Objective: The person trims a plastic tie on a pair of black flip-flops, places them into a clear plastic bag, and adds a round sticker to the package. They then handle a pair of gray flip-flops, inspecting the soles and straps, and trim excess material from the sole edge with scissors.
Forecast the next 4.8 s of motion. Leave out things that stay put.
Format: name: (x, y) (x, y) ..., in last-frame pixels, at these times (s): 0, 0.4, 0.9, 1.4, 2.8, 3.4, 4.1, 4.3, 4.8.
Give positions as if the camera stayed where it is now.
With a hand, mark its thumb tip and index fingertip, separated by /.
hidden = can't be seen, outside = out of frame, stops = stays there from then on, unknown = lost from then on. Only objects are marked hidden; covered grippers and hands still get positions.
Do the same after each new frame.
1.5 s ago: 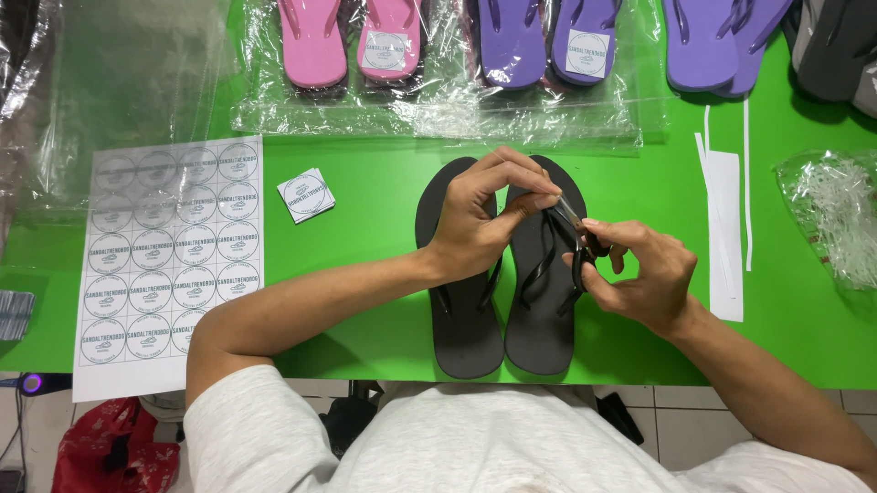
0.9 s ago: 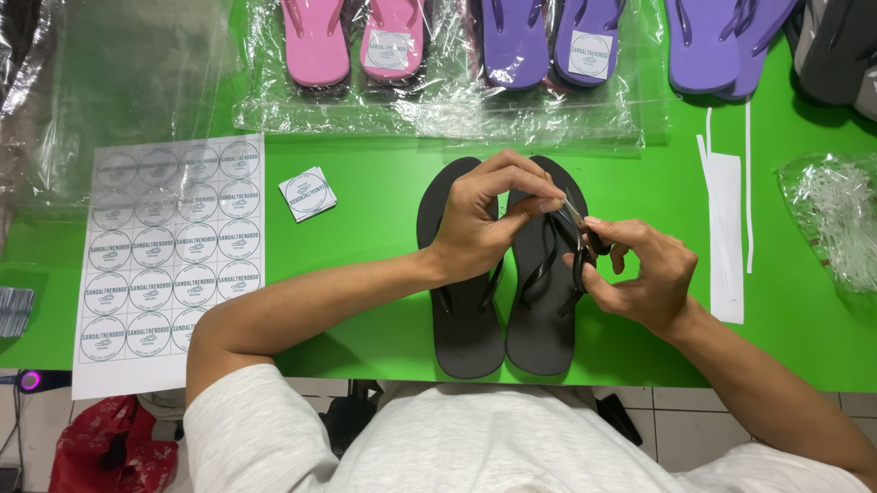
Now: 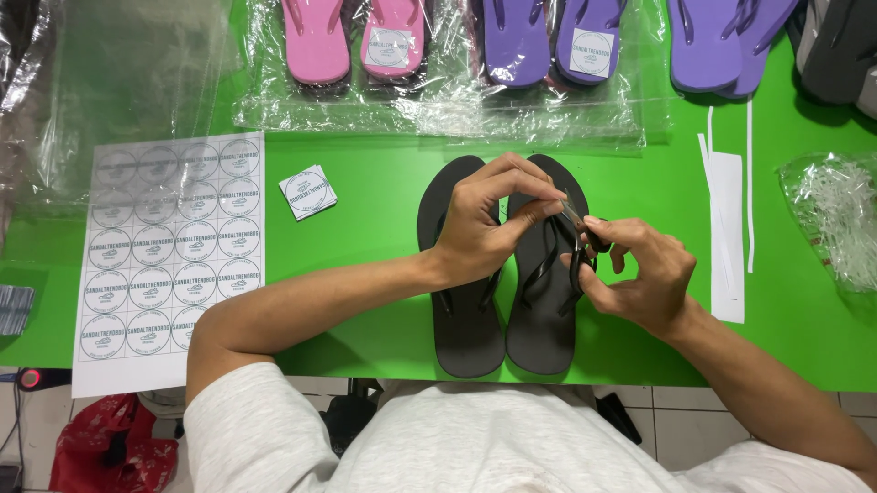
thin clear plastic tie: (562, 199) (560, 197) (551, 180) (530, 175) (554, 178) (555, 186) (553, 195) (551, 194) (553, 180)
left hand: (559, 203)/(559, 196) (557, 201)/(557, 195) (555, 192)/(557, 185) (557, 202)/(557, 194) (554, 188)/(558, 154) (555, 189)/(555, 169) (555, 198)/(557, 193) stops

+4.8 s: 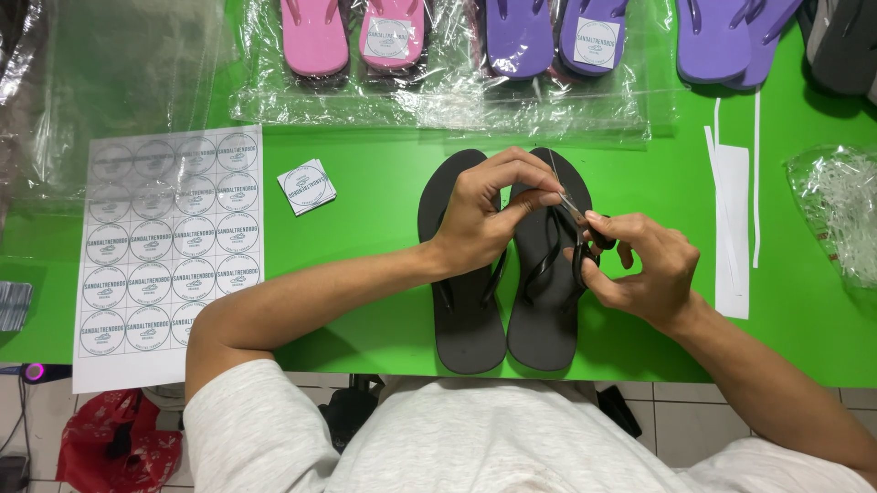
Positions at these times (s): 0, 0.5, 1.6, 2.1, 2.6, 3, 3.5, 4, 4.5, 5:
black-handled scissors: (584, 226) (588, 227) (591, 229) (591, 226) (588, 227) (587, 228) (582, 225) (579, 228) (653, 201) (643, 197)
thin clear plastic tie: (556, 174) (567, 174) (621, 140) (622, 138) (540, 167) (558, 170) (512, 222) (522, 211) (597, 161) (545, 177)
left hand: (557, 194)/(560, 191) (558, 193)/(563, 192) (555, 192)/(562, 191) (552, 188)/(555, 191) (562, 193)/(562, 186) (562, 192)/(563, 182) (560, 190)/(560, 176) (563, 192)/(562, 178) (527, 199)/(524, 205) (490, 217)/(484, 214)
right hand: (588, 248)/(594, 217) (588, 239)/(589, 215) (597, 240)/(597, 214) (592, 234)/(603, 217) (587, 241)/(591, 213) (589, 244)/(592, 215) (587, 244)/(590, 214) (581, 247)/(586, 216) (657, 224)/(664, 198) (623, 203)/(628, 182)

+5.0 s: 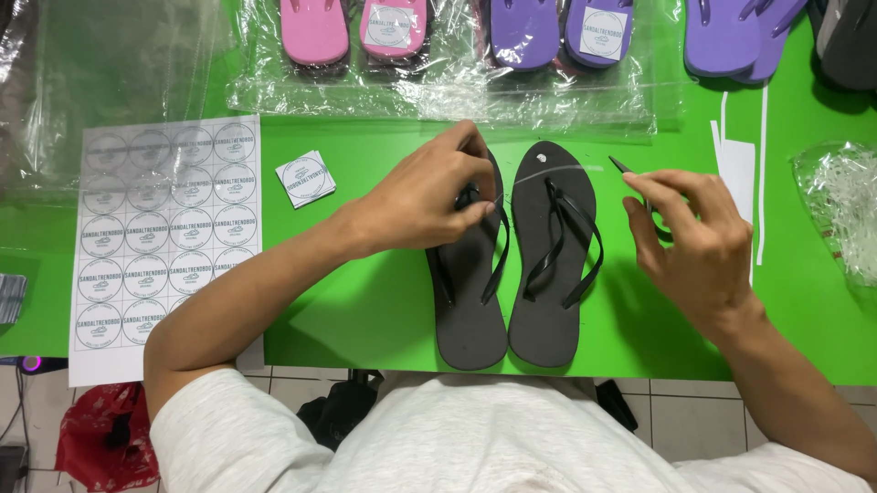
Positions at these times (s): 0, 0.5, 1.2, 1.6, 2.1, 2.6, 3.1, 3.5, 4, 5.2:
thin clear plastic tie: (551, 171) (545, 244) (516, 237) (516, 238) (512, 238) (529, 226) (524, 229) (523, 228) (523, 233) (529, 241)
black flip-flop with small white sticker: (551, 253) (551, 253) (551, 253) (551, 253) (551, 253) (537, 238) stops
left hand: (494, 211)/(488, 208) (534, 245)/(528, 244) (503, 252)/(507, 232) (502, 246)/(507, 241) (500, 243)/(503, 233) (493, 220)/(490, 212) (516, 228)/(512, 211) (512, 223)/(515, 217) (515, 230)/(517, 225) (503, 204)/(493, 176)
right hand: (629, 199)/(634, 177) (576, 239)/(562, 244) (528, 245)/(532, 232) (530, 242)/(531, 231) (521, 243)/(525, 235) (563, 225)/(561, 223) (534, 233)/(539, 223) (534, 226)/(536, 223) (530, 228)/(530, 224) (556, 194)/(577, 158)

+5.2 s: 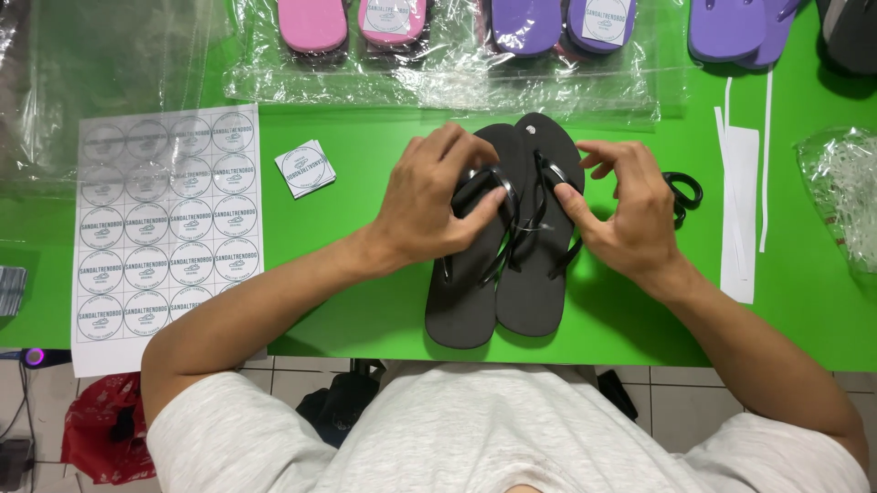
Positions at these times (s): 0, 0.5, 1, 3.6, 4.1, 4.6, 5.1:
thin clear plastic tie: (532, 227) (534, 256) (534, 212) (515, 271) stops
plain black flip-flop: (470, 237) (479, 229) (502, 151) (460, 239) stops
black flip-flop with small white sticker: (541, 226) (572, 207) (640, 131) (540, 229) stops
clear plastic bag: (118, 75) (118, 75) (118, 75) hidden hidden (529, 43) (560, 66)
left hand: (506, 190)/(495, 162) (480, 189)/(485, 150) (485, 176)/(488, 150) unknown
right hand: (559, 180)/(581, 143) (600, 179)/(598, 162) (661, 174)/(686, 169) (585, 177)/(583, 154) (562, 117)/(601, 88) (555, 100)/(545, 110) (542, 142)/(527, 147)

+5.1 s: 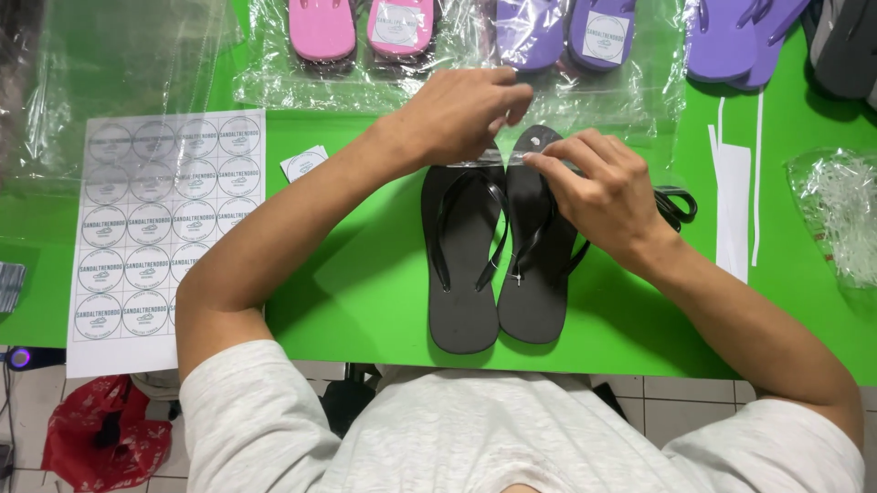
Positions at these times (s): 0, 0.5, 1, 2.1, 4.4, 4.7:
plain black flip-flop: (463, 244) (463, 244) (470, 258) (569, 304) (509, 31) (506, 41)
black flip-flop with small white sticker: (541, 237) (541, 237) (544, 228) (595, 212) (570, 24) (555, 33)
clear plastic bag: (565, 78) (576, 90) (605, 86) (601, 84) (564, 66) (559, 68)
left hand: (494, 131)/(512, 121) (492, 131)/(495, 133) (485, 122)/(524, 93) (480, 127)/(541, 68) (558, 243)/(547, 177) (553, 238)/(546, 172)
right hand: (544, 151)/(529, 156) (520, 249)/(517, 191) (506, 249)/(506, 233) (614, 283)/(608, 225) outside (498, 27)/outside

